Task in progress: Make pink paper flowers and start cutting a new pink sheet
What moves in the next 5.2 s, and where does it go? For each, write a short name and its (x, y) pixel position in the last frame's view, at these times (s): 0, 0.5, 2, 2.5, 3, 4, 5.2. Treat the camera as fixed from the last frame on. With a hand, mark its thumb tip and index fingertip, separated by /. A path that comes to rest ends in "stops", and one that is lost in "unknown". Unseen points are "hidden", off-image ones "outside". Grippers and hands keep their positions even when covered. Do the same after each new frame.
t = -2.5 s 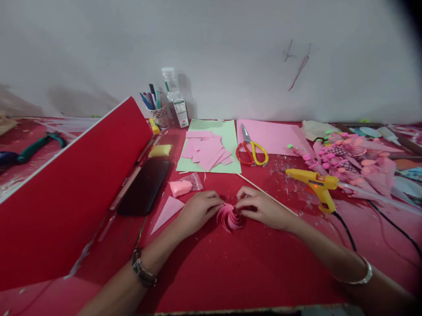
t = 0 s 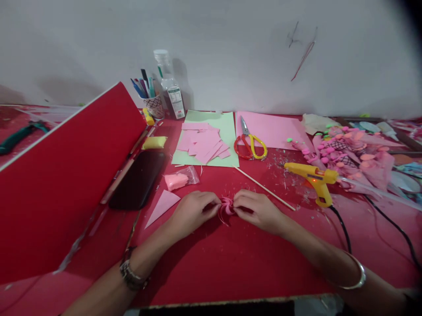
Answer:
left hand: (217, 207)/(218, 209) (220, 209)/(220, 208) (222, 210)/(223, 211) (219, 207)/(221, 207) (218, 204)/(222, 200) (224, 219)/(228, 189) (223, 216)/(226, 188)
right hand: (235, 211)/(234, 214) (233, 212)/(231, 213) (232, 212)/(234, 215) (237, 211)/(233, 210) (234, 211)/(232, 209) (231, 231)/(222, 197) (229, 214)/(227, 201)

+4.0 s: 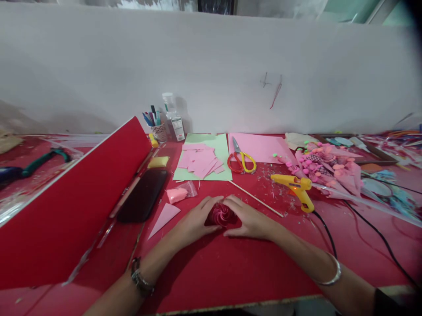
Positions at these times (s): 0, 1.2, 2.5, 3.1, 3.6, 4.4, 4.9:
pink paper cone: (165, 217) (165, 217) hidden (198, 230) (205, 226) (217, 214) (218, 218)
yellow hot glue gun: (296, 187) (296, 187) (296, 187) (296, 185) (317, 176) (270, 207) (267, 212)
left hand: (220, 227)/(223, 199) (218, 223)/(220, 198) (169, 217)/(170, 219) (195, 242)/(204, 220) (210, 243)/(204, 229) (212, 220)/(218, 213) (212, 223)/(215, 218)
right hand: (226, 236)/(218, 206) (224, 221)/(222, 210) (304, 221)/(298, 218) (301, 202)/(302, 194) (308, 194)/(308, 187) (267, 222)/(271, 202) (275, 221)/(273, 205)

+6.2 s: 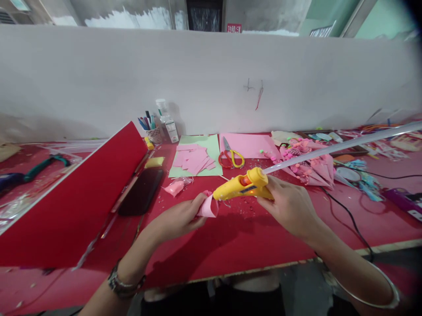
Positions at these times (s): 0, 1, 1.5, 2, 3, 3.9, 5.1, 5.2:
pink paper cone: (208, 208) (208, 210) (202, 212) (203, 213) (205, 217) (197, 205) (184, 212) (184, 214)
yellow hot glue gun: (245, 186) (245, 188) (242, 198) (246, 199) (252, 190) (282, 171) (283, 179) (283, 179)
left hand: (204, 217)/(207, 206) (212, 217)/(209, 214) (211, 211)/(211, 212) (196, 208)/(199, 209) (199, 211)/(198, 215) (203, 207)/(199, 203) (186, 218)/(180, 211) (186, 217)/(181, 211)
right hand: (261, 192)/(256, 181) (250, 197)/(255, 182) (247, 209)/(251, 193) (249, 213)/(256, 198) (269, 200)/(263, 186) (287, 183)/(287, 176) (228, 203)/(224, 196) (221, 200)/(218, 195)

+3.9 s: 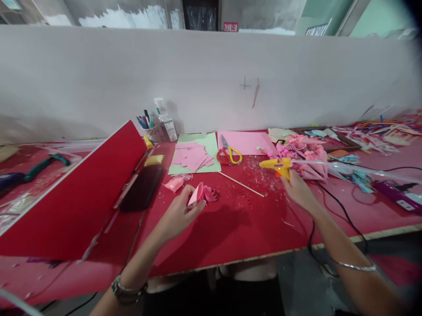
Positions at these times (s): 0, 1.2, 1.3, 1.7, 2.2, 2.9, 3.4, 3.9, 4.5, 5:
pink paper petal swirl: (210, 194) (210, 194) (210, 194) (210, 194) (205, 194) (218, 179) (205, 192) (205, 192) (203, 193) (208, 194)
pink paper cone: (196, 196) (184, 205) (185, 206) (187, 202) (188, 201) (201, 212) stops
left hand: (202, 201)/(198, 197) (186, 212)/(180, 206) (186, 211)/(181, 206) (187, 207)/(183, 204) (188, 205)/(186, 204) (202, 203)/(201, 185) (213, 199)/(215, 181) (214, 201)/(212, 182) (212, 197)/(212, 184) (211, 198)/(210, 176)
right hand: (283, 177)/(283, 171) (226, 196)/(222, 190) (220, 194)/(217, 190) (216, 188)/(214, 183) (206, 192)/(202, 185) (225, 176)/(222, 175) (214, 197)/(208, 195) (208, 202)/(207, 181) (206, 208)/(208, 182) (203, 205)/(207, 183)

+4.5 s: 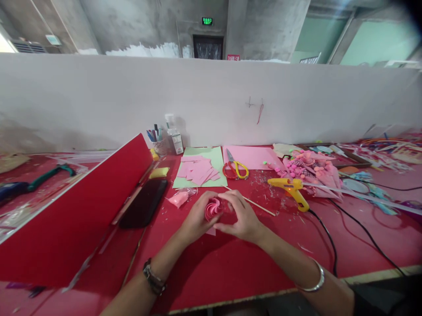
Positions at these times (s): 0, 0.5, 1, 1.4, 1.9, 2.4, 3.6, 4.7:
pink paper petal swirl: (213, 209) (218, 209) (222, 207) (225, 203) (227, 201) (225, 202) (222, 204) (222, 207)
left hand: (221, 213)/(220, 199) (219, 215)/(218, 190) (221, 215)/(224, 192) (221, 212)/(226, 196) (217, 207)/(222, 199) (221, 209)/(223, 202) (216, 202)/(222, 196) (215, 199)/(220, 197)
right hand: (215, 227)/(217, 197) (212, 223)/(216, 198) (220, 214)/(217, 202) (224, 210)/(221, 197) (226, 206)/(222, 197) (225, 205)/(220, 194) (225, 205)/(219, 194) (216, 219)/(215, 196)

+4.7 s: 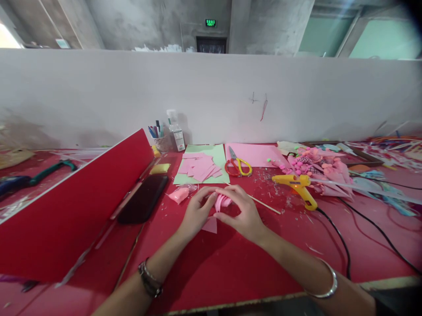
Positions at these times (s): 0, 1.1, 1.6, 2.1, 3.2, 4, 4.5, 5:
left hand: (216, 194)/(221, 192) (216, 192)/(221, 192) (217, 195)/(221, 194) (219, 195)/(224, 196) (221, 196)/(219, 186) (218, 197)/(219, 185) (215, 194)/(219, 196) (219, 199)/(220, 201)
right hand: (216, 214)/(216, 190) (218, 212)/(225, 182) (220, 207)/(221, 188) (221, 206)/(220, 194) (221, 209)/(220, 185) (228, 200)/(224, 202) (229, 199)/(228, 201) (231, 194)/(232, 192)

